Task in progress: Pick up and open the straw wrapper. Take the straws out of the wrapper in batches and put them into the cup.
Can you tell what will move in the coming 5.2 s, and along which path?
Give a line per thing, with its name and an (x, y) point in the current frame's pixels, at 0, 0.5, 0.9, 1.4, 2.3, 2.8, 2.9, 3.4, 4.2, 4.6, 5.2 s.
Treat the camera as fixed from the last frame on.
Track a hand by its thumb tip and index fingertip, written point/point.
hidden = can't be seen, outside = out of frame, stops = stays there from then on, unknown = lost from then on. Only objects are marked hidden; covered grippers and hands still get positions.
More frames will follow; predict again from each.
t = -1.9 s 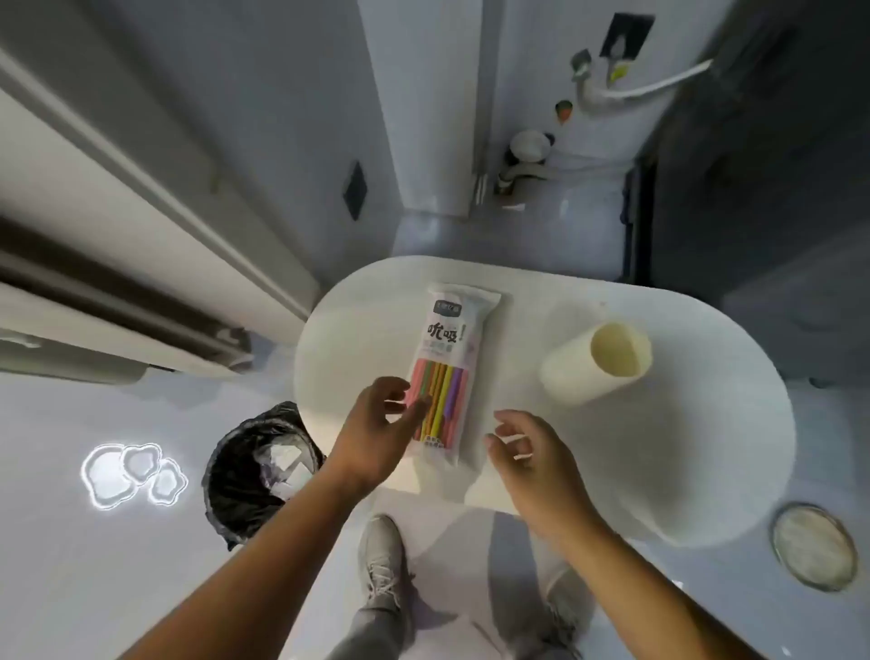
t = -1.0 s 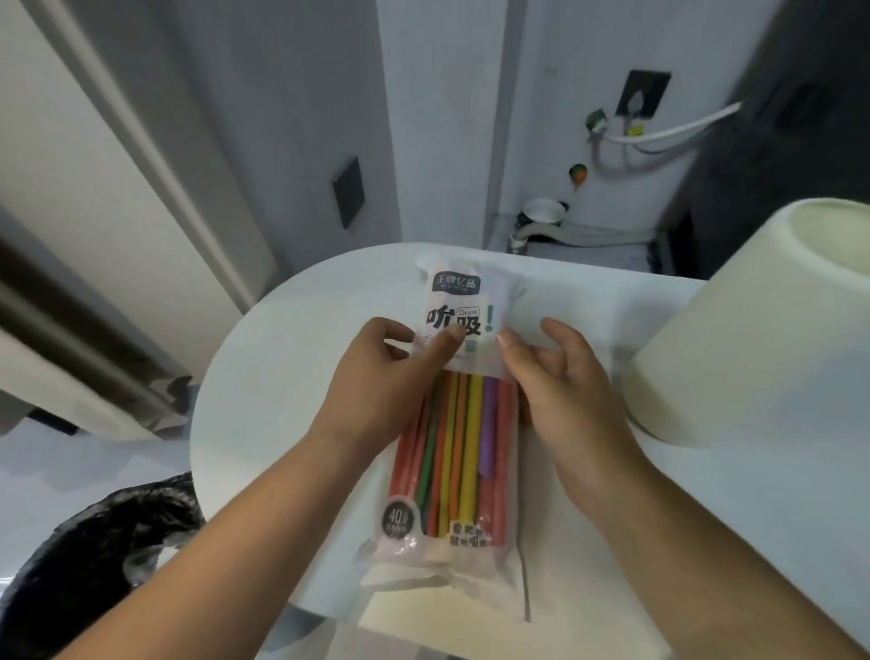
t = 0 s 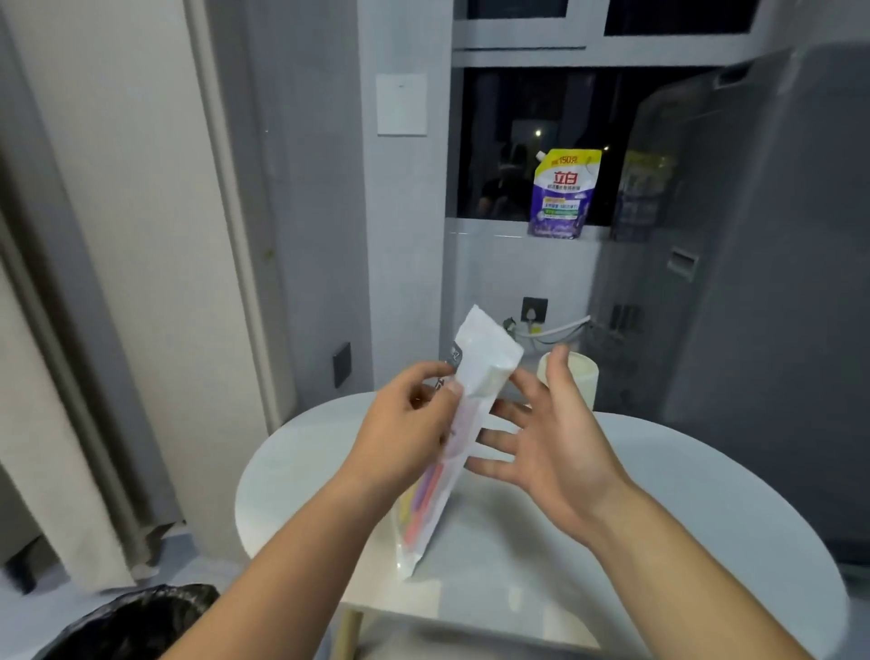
plastic straw packet: (453, 435) (474, 439) (479, 450) (472, 454) (472, 457) (468, 438) (466, 452) (469, 452) (441, 418) (416, 429) (387, 345)
left hand: (452, 380)/(457, 370) (505, 415)/(468, 432) (502, 446)/(475, 454) (491, 449)/(469, 467) (471, 450)/(472, 470) (464, 451)/(468, 472) (441, 436)/(449, 457) (452, 440)/(455, 460) (400, 405)/(465, 450) (426, 398)/(461, 397) (468, 379)/(450, 351)
right hand: (554, 345)/(477, 356) (514, 385)/(485, 423) (492, 411)/(509, 439) (486, 436)/(491, 444) (477, 446)/(475, 475) (472, 451)/(473, 474) (485, 445)/(479, 469) (472, 437)/(489, 459) (519, 414)/(523, 418) (535, 437)/(513, 425) (546, 427)/(501, 414)

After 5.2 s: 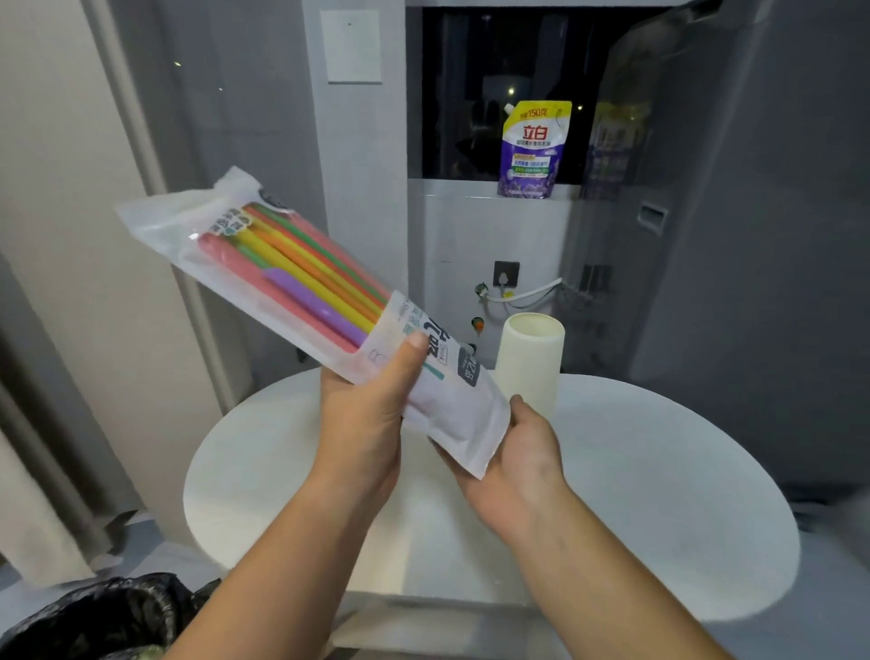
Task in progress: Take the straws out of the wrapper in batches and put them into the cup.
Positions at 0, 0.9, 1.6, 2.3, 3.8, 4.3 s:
plastic straw packet: (333, 313) (313, 390) (314, 393) (284, 403) (350, 400) (338, 395)
bunch of red, yellow and pink straws: hidden (471, 399) (502, 389) (570, 341) (565, 302) (559, 313)
left hand: (421, 346)/(403, 317) (367, 367)/(361, 362) (369, 365)/(366, 359) (340, 369)/(337, 364) (398, 381)/(390, 373) (387, 367)/(378, 360)
right hand: (509, 393)/(463, 382) (488, 384)/(483, 391) (511, 364)/(509, 371) (619, 302)/(598, 326) (547, 277)/(559, 303) (599, 309)/(594, 336)

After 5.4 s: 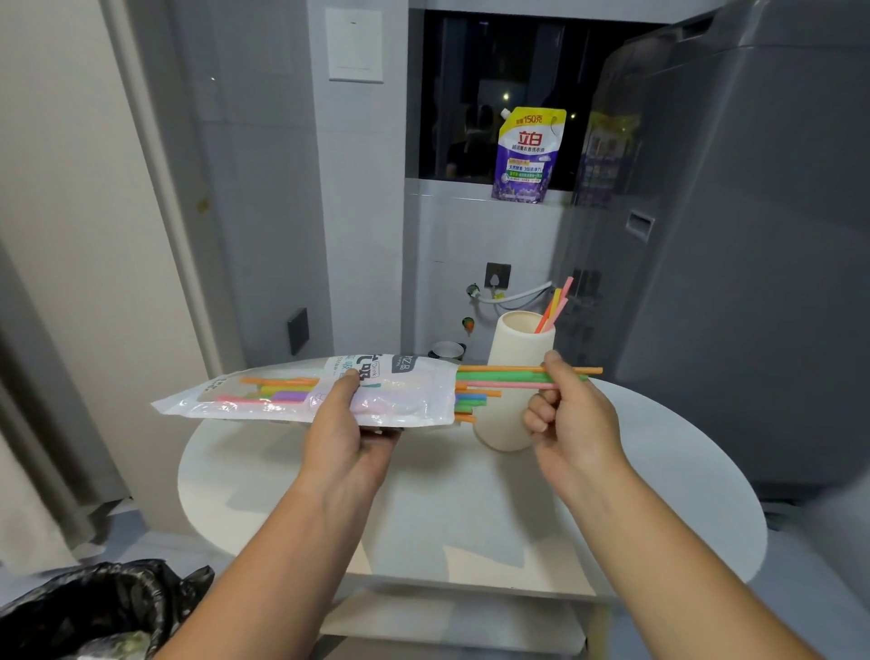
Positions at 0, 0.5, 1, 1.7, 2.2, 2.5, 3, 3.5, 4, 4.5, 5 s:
plastic straw packet: (315, 393) (330, 397) (327, 401) (297, 397) (298, 399) (310, 398) (331, 396) (334, 397) (332, 393) (331, 387) (312, 394)
bunch of thin orange, green and pink straws: (500, 377) (513, 380) (520, 370) (566, 336) (622, 315) (687, 270) (630, 270) (561, 291) (543, 310) stops
left hand: (370, 369)/(366, 362) (382, 373)/(378, 365) (385, 386)/(378, 380) (354, 371)/(345, 369) (355, 373)/(348, 370) (367, 374)/(360, 371) (386, 381)/(381, 373) (388, 381)/(381, 373) (383, 374)/(375, 367) (386, 369)/(375, 360) (371, 375)/(357, 367)
right hand: (542, 353)/(550, 377) (533, 352)/(510, 368) (552, 337)/(527, 359) (633, 295)/(608, 319) (694, 274)/(664, 298) (759, 215)/(722, 247) (662, 215)/(649, 249) (553, 250)/(564, 272) (596, 262)/(596, 298) (491, 379)/(489, 389) (529, 372)/(522, 373)

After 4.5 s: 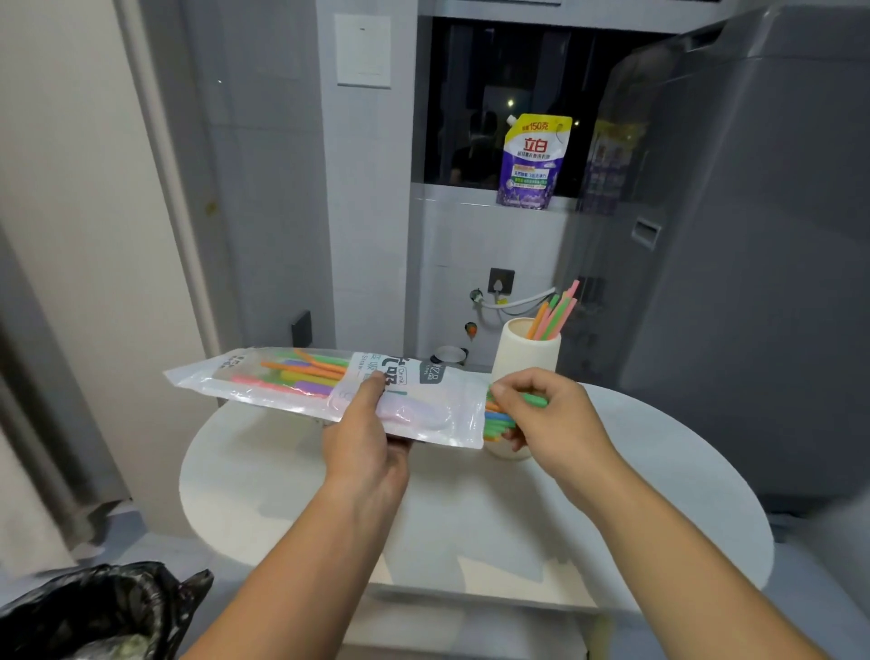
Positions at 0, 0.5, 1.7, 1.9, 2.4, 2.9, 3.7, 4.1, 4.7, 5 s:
plastic straw packet: (336, 392) (317, 398) (319, 399) (333, 402) (313, 403) (303, 402) (316, 399) (319, 398) (326, 398) (327, 395)
bunch of thick green, pink and orange straws: (503, 404) (503, 390) (521, 381) (532, 384) (552, 359) (621, 324) (686, 283) (648, 258) (555, 286) (548, 317)
left hand: (391, 375)/(379, 365) (376, 380)/(362, 371) (378, 379)/(365, 370) (390, 384)/(379, 375) (370, 380)/(360, 372) (358, 376)/(350, 374) (373, 375)/(363, 368) (375, 375)/(365, 368) (379, 376)/(371, 369) (380, 375)/(372, 368)
right hand: (497, 386)/(495, 396) (536, 380)/(528, 381) (548, 357)/(545, 368) (533, 360)/(525, 373) (572, 324)/(546, 348) (656, 283)/(632, 311) (725, 228)/(700, 261) (650, 213)/(640, 255) (532, 253)/(566, 278) (551, 252)/(588, 249)

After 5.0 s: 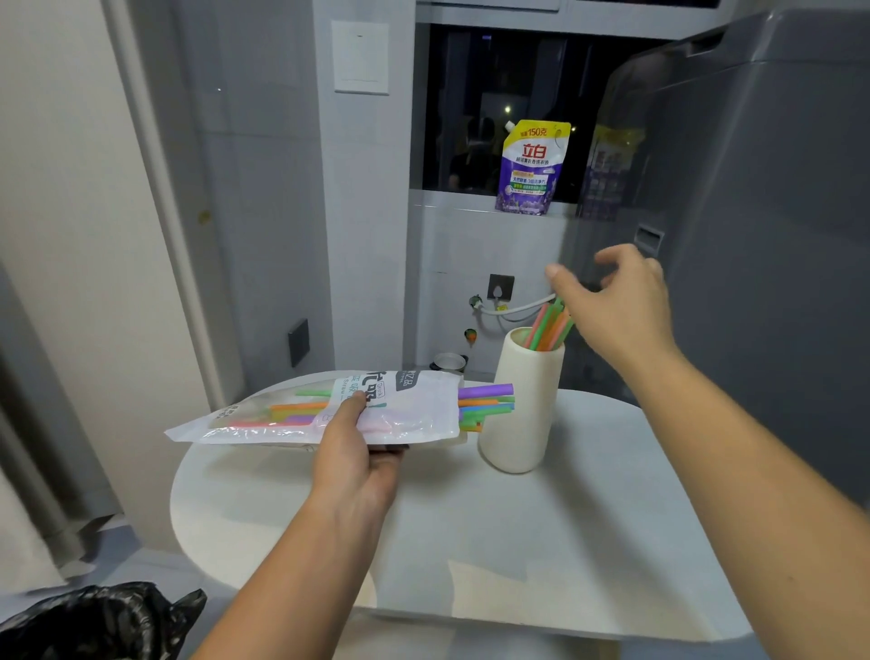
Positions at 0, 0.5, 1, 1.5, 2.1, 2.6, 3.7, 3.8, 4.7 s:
bunch of purple, blue, orange and green straws: hidden (486, 406) (496, 404) (506, 394) (501, 403) (521, 394) (669, 307) (684, 298) (632, 271)
right hand: (554, 261)/(592, 257) (496, 371)/(503, 400) (520, 363)/(519, 400) (535, 366)/(536, 385) (507, 392)/(509, 398) (543, 370)/(544, 378) (688, 269)/(680, 283) (701, 256)/(696, 269) (624, 232)/(629, 255)

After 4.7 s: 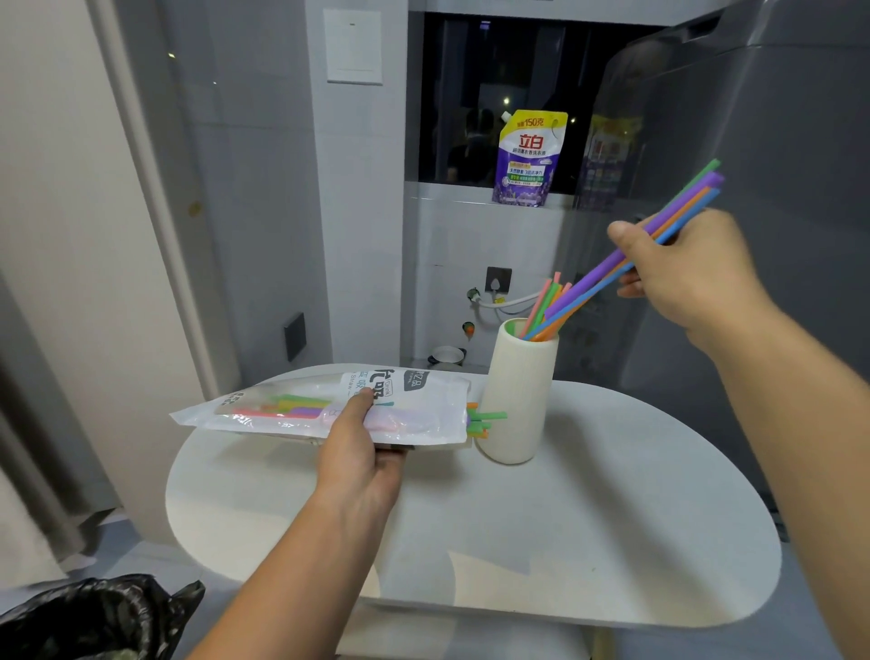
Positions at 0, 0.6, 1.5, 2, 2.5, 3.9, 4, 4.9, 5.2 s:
plastic straw packet: (329, 408) (333, 407) (318, 389) (308, 368) (304, 399) (320, 403) (311, 403) (323, 403) (327, 405)
bunch of purple, blue, orange and green straws: (623, 259) (547, 322) (547, 322) (547, 322) (547, 322) (547, 322) (547, 322) hidden hidden
bunch of orange, red and green straws: hidden hidden (490, 431) (482, 450) (481, 413) (520, 373) (542, 358) (629, 267) (581, 283)
left hand: (383, 390)/(375, 379) (386, 389)/(374, 380) (383, 373)/(368, 360) (381, 363)/(359, 349) (370, 382)/(356, 373) (377, 385)/(371, 379) (369, 382)/(363, 378) (377, 382)/(370, 376) (380, 384)/(373, 375)
right hand: (616, 219)/(621, 242) (533, 278)/(577, 235) (500, 394)/(481, 425) (488, 405)/(479, 446) (506, 407)/(493, 425) (545, 354)/(527, 365) (575, 331)/(556, 346) (663, 207)/(652, 244) (590, 239)/(592, 270)

